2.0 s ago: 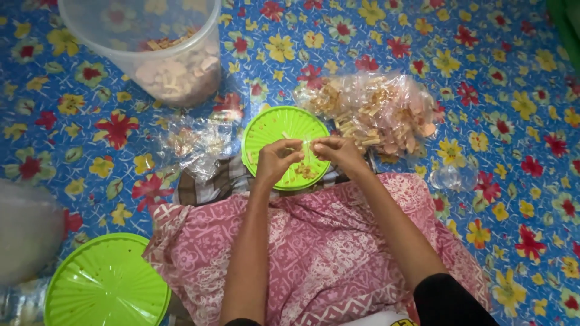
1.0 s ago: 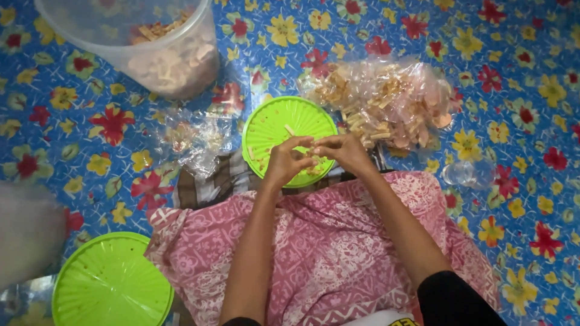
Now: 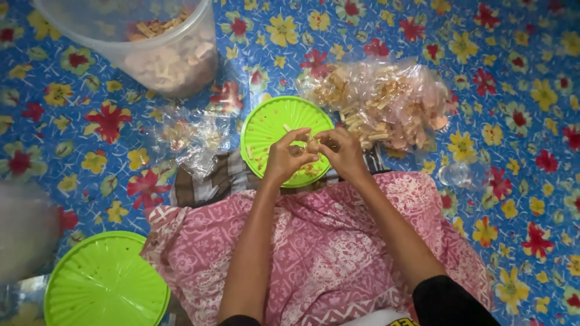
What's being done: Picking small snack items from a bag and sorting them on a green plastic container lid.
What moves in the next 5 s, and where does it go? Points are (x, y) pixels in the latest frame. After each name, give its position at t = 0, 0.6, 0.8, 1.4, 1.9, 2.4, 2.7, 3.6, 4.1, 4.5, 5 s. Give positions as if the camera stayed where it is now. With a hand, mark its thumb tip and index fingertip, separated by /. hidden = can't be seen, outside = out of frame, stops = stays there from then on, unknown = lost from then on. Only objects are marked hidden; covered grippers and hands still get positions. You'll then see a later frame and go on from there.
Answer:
small clear snack pouch: (312, 147) (307, 158) (310, 160) (308, 156) (322, 158) (316, 149) (315, 158) (314, 174) (320, 172) (326, 153) (353, 97)
left hand: (318, 160)/(310, 127) (309, 151)/(304, 142) (307, 151)/(305, 145) (300, 146)/(300, 143) (310, 148)/(308, 146) (307, 144)/(303, 144) (313, 150)/(310, 148) (316, 165)/(312, 165) (320, 187)/(321, 157) (307, 153)/(289, 128) (275, 133)/(266, 116)
right hand: (317, 145)/(316, 134) (315, 165)/(314, 149) (321, 164)/(314, 150) (321, 162)/(323, 153) (334, 145)/(335, 144) (330, 145)/(329, 143) (321, 154)/(322, 151) (325, 174)/(329, 172) (333, 170)/(331, 171) (336, 152)/(334, 151) (353, 100)/(362, 88)

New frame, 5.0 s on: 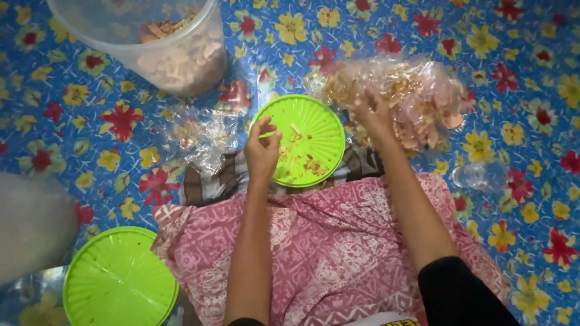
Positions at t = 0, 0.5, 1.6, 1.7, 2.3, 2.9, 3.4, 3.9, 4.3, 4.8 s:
bunch of empty clear plastic bags: (199, 138) (199, 138) (197, 132) (202, 131) (209, 114) (204, 106) (219, 121) (298, 166) (302, 170) (292, 159)
left hand: (279, 135)/(270, 117) (220, 125)/(213, 115) (211, 154)/(204, 149) (207, 150)/(199, 144) (194, 123)/(190, 122) (181, 115)/(179, 114) (193, 124)/(190, 123) (278, 162)/(274, 158) (286, 161)/(284, 158) (267, 149)/(265, 145)
right hand: (361, 100)/(371, 88) (341, 155)/(341, 146) (339, 161)/(338, 152) (338, 162)/(338, 153) (336, 162)/(336, 153) (328, 159)/(328, 151) (331, 163)/(329, 155) (332, 168)/(325, 161) (334, 168)/(330, 162) (339, 160)/(337, 158)

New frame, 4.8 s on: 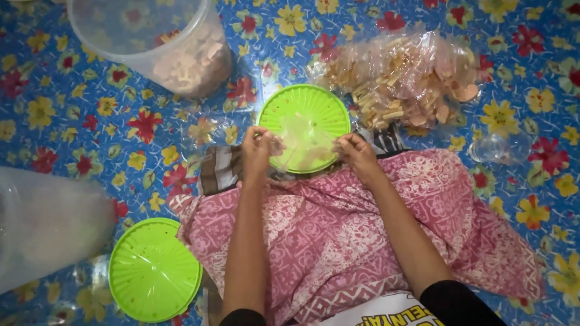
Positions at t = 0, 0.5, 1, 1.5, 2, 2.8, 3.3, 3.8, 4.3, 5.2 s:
bunch of empty clear plastic bags: (299, 145) (236, 134) (215, 133) (221, 127) stops
small clear plastic bag: hidden (322, 135) (325, 139) (325, 151) (323, 150) (325, 142) (322, 141) (321, 148) stops
left hand: (267, 134)/(266, 130) (228, 131)/(224, 127) (251, 131)/(239, 124) (335, 166)/(326, 145) (326, 159)/(326, 154) (233, 132)/(200, 125) (319, 139)/(308, 124) (324, 149)/(318, 149) (324, 154)/(321, 150) (319, 153)/(315, 152)
right hand: (341, 140)/(340, 139) (349, 133)/(348, 134) (349, 134)/(347, 134) (343, 142)/(338, 141) (329, 158)/(328, 148) (333, 145)/(335, 137) (332, 141)/(331, 137) (319, 153)/(324, 137) (319, 165)/(324, 142) (326, 156)/(330, 144)

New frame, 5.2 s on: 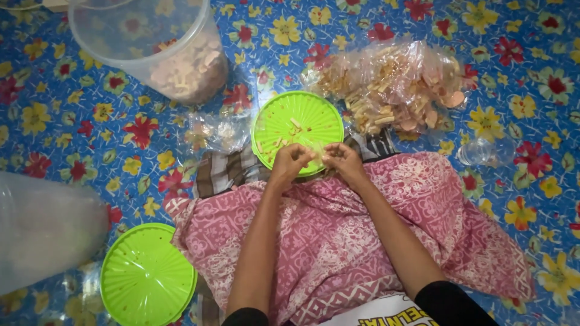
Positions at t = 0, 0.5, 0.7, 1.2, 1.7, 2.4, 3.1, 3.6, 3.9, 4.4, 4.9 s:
left hand: (314, 156)/(310, 155) (315, 145)/(309, 137) (315, 153)/(312, 140) (319, 150)/(315, 140) (317, 156)/(317, 151) (297, 150)/(290, 142) (324, 152)/(320, 148) (315, 149)/(311, 151) (313, 150)/(309, 154) (315, 154)/(310, 156) (316, 161)/(312, 163)
right hand: (321, 159)/(325, 147) (320, 151)/(320, 147) (325, 146)/(324, 144) (322, 147)/(321, 146) (317, 153)/(322, 151) (325, 153)/(328, 147) (317, 153)/(318, 151) (318, 152)/(320, 150) (317, 154)/(319, 152) (314, 160)/(315, 158) (315, 163)/(315, 162)

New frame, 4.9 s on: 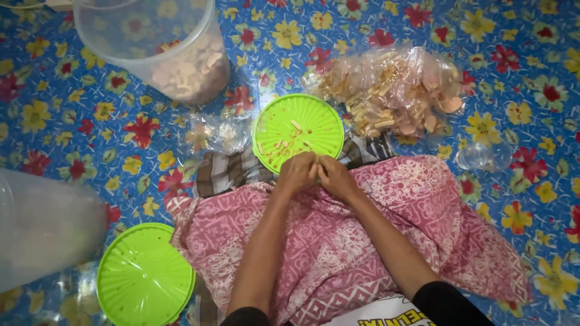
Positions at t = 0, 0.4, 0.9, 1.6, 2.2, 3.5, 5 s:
small clear plastic bag: (316, 163) (316, 163) (318, 160) (310, 150) (316, 155) (244, 113) (251, 110)
pinch of snack crumbs: hidden hidden hidden hidden hidden (284, 145) (304, 153)
left hand: (317, 164)/(314, 167) (316, 162)/(313, 165) (313, 159)/(309, 160) (300, 147)/(306, 136) (319, 163)/(315, 147) (244, 122)/(236, 117) (251, 117)/(242, 112)
right hand: (317, 167)/(316, 166) (319, 166)/(318, 166) (323, 158)/(328, 160) (322, 158)/(316, 153) (324, 164)/(318, 158) (292, 131)/(294, 126) (313, 170)/(317, 150)

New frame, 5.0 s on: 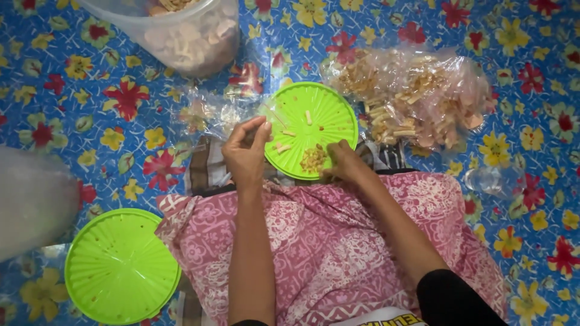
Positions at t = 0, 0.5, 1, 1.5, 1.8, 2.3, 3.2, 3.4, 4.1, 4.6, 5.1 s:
small clear plastic bag: (273, 116) (278, 115) (307, 132) (318, 150) (321, 158) (329, 157) (331, 142) (331, 139) (328, 144) (332, 148) (327, 153)
pinch of snack crumbs: (314, 159) (309, 162) (312, 152) (332, 142) (331, 150) (333, 154) (332, 140) (331, 137) (328, 141) (332, 146) (325, 154)
left hand: (272, 124)/(262, 116) (277, 124)/(270, 116) (303, 136)/(298, 128) (312, 149)/(311, 140) (318, 157)/(319, 148) (330, 173)/(328, 143) (337, 160)/(325, 127) (337, 156)/(323, 124) (335, 155)/(323, 126) (327, 154)/(318, 126) (330, 153)/(326, 138)
right hand: (322, 180)/(328, 157) (307, 172)/(304, 148) (317, 175)/(307, 158) (329, 146)/(330, 132) (332, 158)/(331, 143) (334, 158)/(333, 144) (335, 145)/(337, 132) (333, 143)/(336, 131) (328, 154)/(331, 139) (341, 152)/(335, 147) (340, 155)/(335, 151)

